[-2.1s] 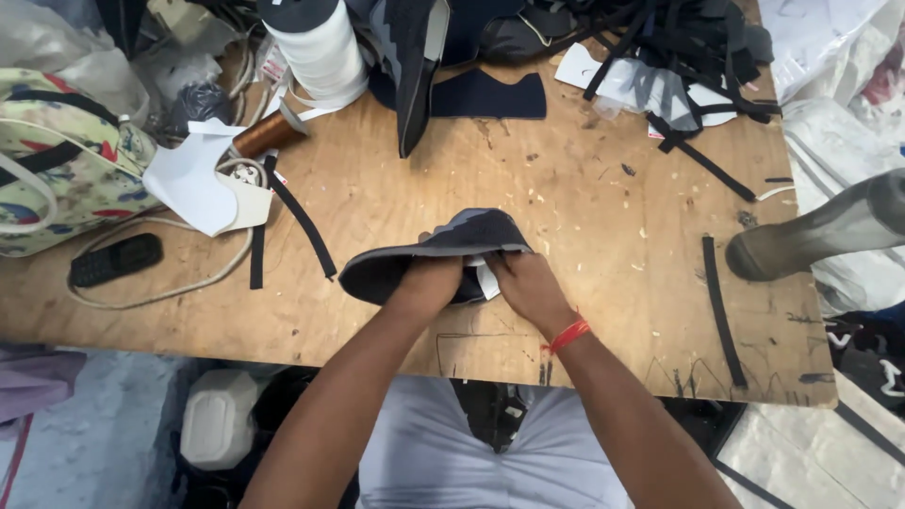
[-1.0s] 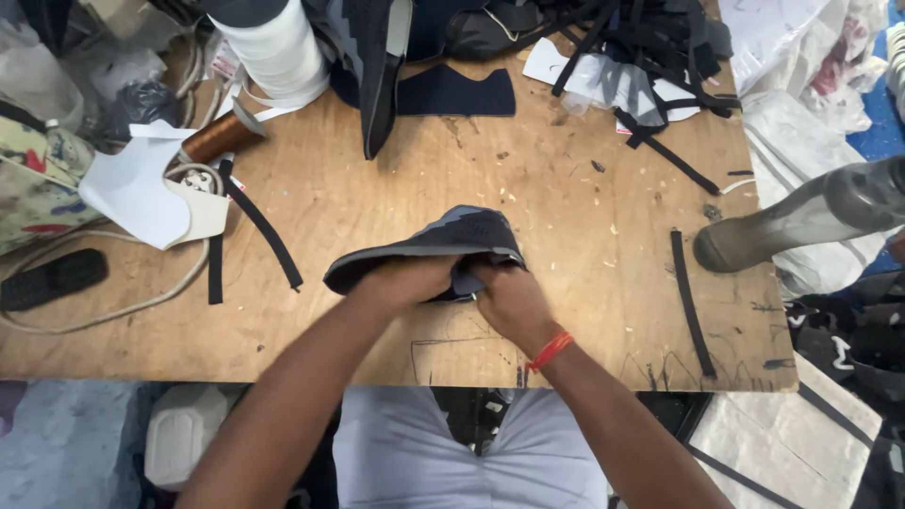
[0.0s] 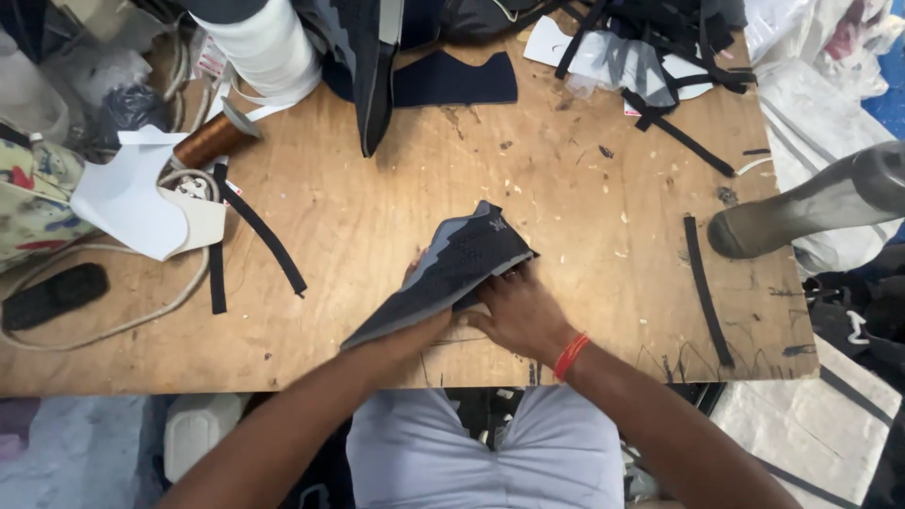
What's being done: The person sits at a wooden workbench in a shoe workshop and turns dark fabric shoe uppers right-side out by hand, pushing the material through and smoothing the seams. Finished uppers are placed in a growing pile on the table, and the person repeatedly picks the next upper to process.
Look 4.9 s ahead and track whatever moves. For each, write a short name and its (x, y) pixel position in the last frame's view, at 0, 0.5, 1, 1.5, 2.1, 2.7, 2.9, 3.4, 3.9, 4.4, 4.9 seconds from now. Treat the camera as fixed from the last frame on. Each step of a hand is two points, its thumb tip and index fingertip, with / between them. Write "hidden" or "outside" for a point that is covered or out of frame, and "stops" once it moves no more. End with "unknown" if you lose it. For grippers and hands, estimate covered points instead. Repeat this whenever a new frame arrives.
black and grey fabric shoe upper: (452, 269) (458, 275) (436, 290) (506, 253) (514, 255) (519, 242) (524, 237) (522, 240) (517, 249) (512, 259) (512, 280)
left hand: (460, 285)/(461, 264) (470, 355)/(478, 321) (481, 338)/(496, 297) (455, 292)/(457, 261) (463, 279)/(469, 254) (471, 286)/(481, 259) (477, 282)/(481, 261) (476, 273)/(481, 258) (473, 305)/(478, 263) (511, 336)/(501, 279) (510, 381)/(498, 325)
right hand: (462, 319)/(473, 277) (468, 304)/(454, 282) (483, 265)/(460, 242) (479, 290)/(463, 263) (503, 279)/(481, 245) (501, 242)/(497, 229) (502, 252)/(495, 233) (506, 256)/(496, 238) (521, 279)/(508, 267) (521, 315)/(496, 307) (486, 319)/(467, 305)

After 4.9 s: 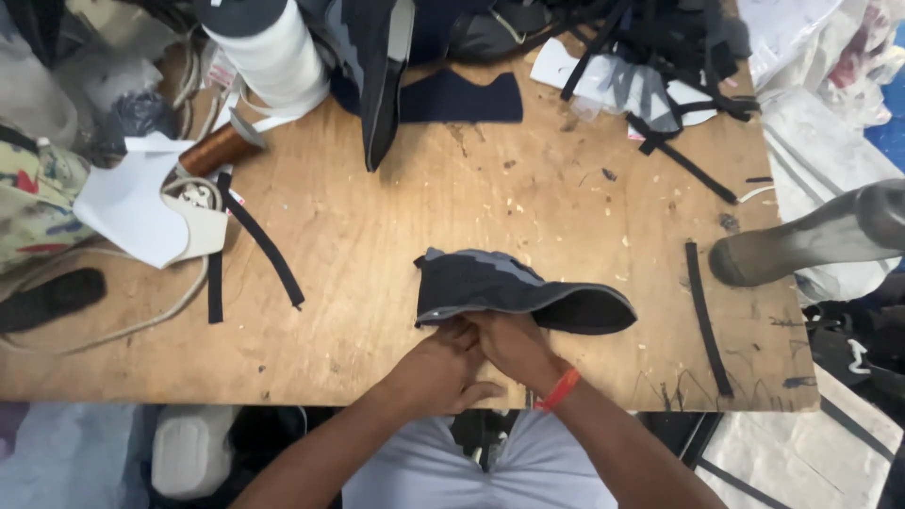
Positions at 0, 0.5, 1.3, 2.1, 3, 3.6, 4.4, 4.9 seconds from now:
black and grey fabric shoe upper: (373, 73) (373, 73) (454, 244) (492, 289) (491, 226) (504, 241) (510, 211) (501, 256)
left hand: (505, 392)/(494, 335) (393, 374)/(384, 347) (479, 355)/(517, 324) (473, 135)/(459, 121) (469, 278)/(482, 237) (501, 293)/(501, 256) (504, 297)/(494, 263) (509, 275)/(506, 245)
right hand: (482, 328)/(463, 314) (491, 414)/(468, 408) (514, 323)/(567, 264) (582, 322)/(549, 266) (508, 265)/(502, 240) (512, 258)/(508, 257) (495, 253)/(508, 252) (512, 277)/(496, 279)

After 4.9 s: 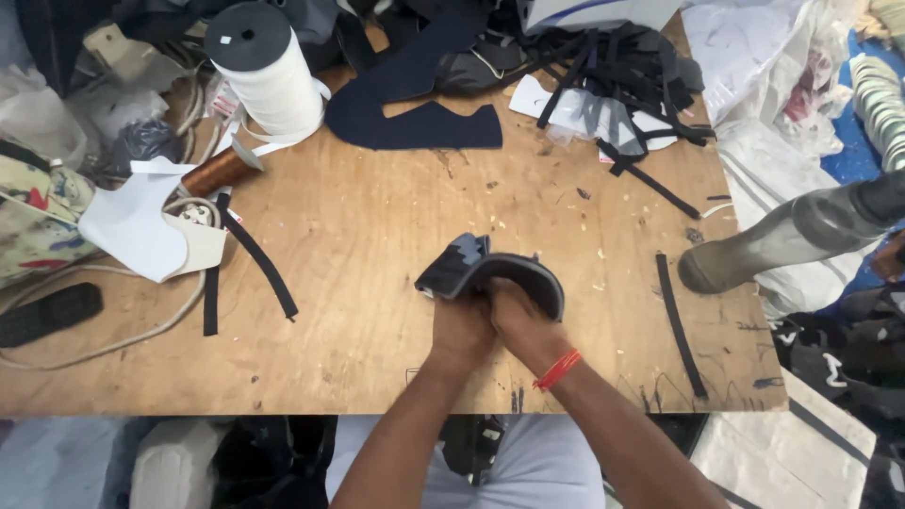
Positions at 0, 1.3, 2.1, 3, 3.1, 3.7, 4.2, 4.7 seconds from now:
black and grey fabric shoe upper: (489, 274) (470, 278) (479, 292) (496, 266) (495, 273) (423, 268) (429, 281) (421, 283)
left hand: (497, 291)/(494, 264) (455, 331)/(464, 304) (466, 326)/(474, 293) (500, 362)/(495, 355) (504, 337)/(510, 329) (440, 273)/(441, 262) (449, 289)/(451, 274) (443, 270)/(446, 261)
right hand: (500, 294)/(485, 297) (490, 316)/(474, 283) (490, 329)/(476, 280) (456, 298)/(453, 287) (454, 314)/(456, 270) (469, 275)/(469, 272) (474, 316)/(472, 299) (474, 301)/(468, 289)

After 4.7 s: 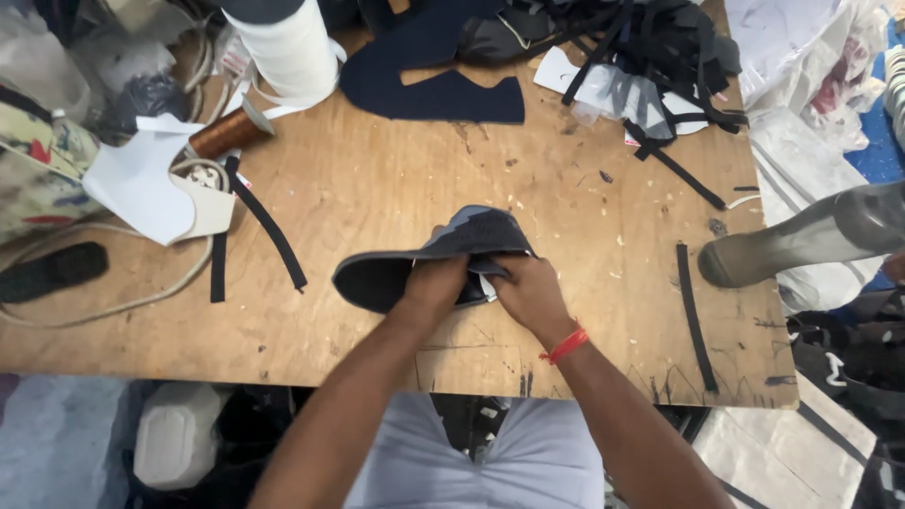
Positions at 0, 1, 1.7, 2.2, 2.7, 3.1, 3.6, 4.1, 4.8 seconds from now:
black and grey fabric shoe upper: (438, 254) (445, 238) (462, 276) (436, 288) (515, 262) (526, 266) (533, 259) (522, 260) (524, 269)
left hand: (462, 242)/(464, 233) (468, 239)/(472, 220) (456, 321)/(457, 290) (502, 333)/(494, 286) (485, 299)/(485, 254) (478, 278)/(478, 256) (480, 280)/(477, 269) (472, 307)/(472, 290) (502, 325)/(490, 279)
right hand: (493, 276)/(487, 263) (479, 275)/(480, 271) (480, 304)/(479, 295) (484, 265)/(463, 216) (499, 300)/(485, 278) (513, 272)/(497, 254) (504, 264)/(511, 239) (512, 274)/(497, 256) (525, 302)/(512, 292)

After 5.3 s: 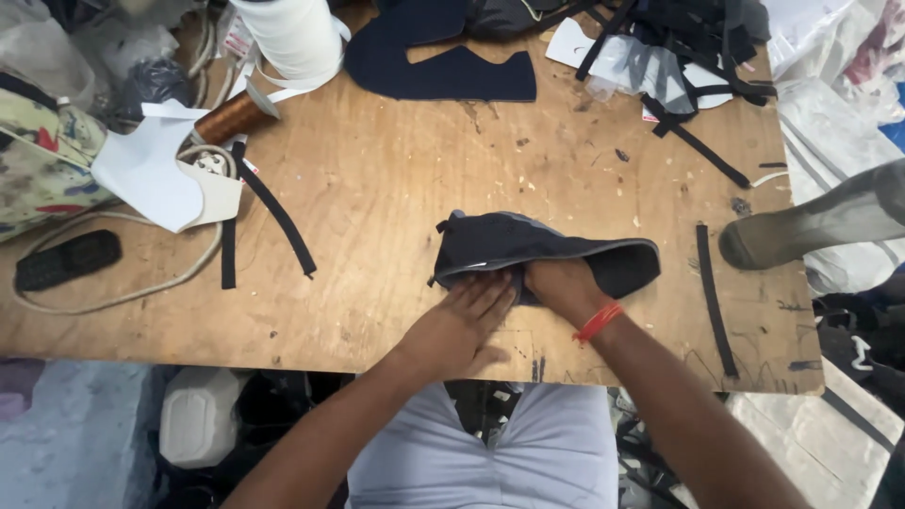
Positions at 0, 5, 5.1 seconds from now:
left hand: (511, 354)/(508, 284) outside outside

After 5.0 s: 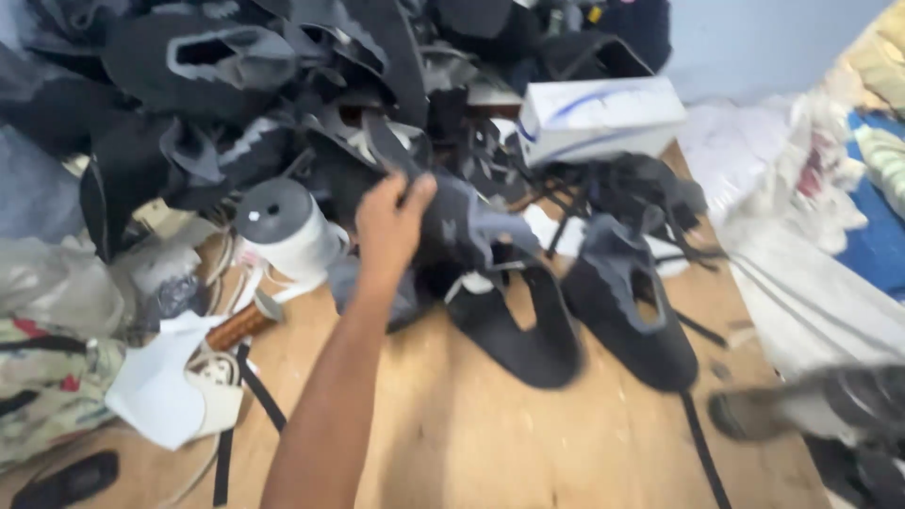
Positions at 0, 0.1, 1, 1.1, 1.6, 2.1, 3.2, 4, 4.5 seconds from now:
black and grey fabric shoe upper: (438, 212) (418, 213) outside outside outside (472, 489) (526, 462) (537, 424) (522, 474)
left hand: (428, 184)/(407, 192) (386, 169)/(395, 189) outside outside outside outside outside/(515, 480) outside/(517, 494) (533, 504)/(529, 467)

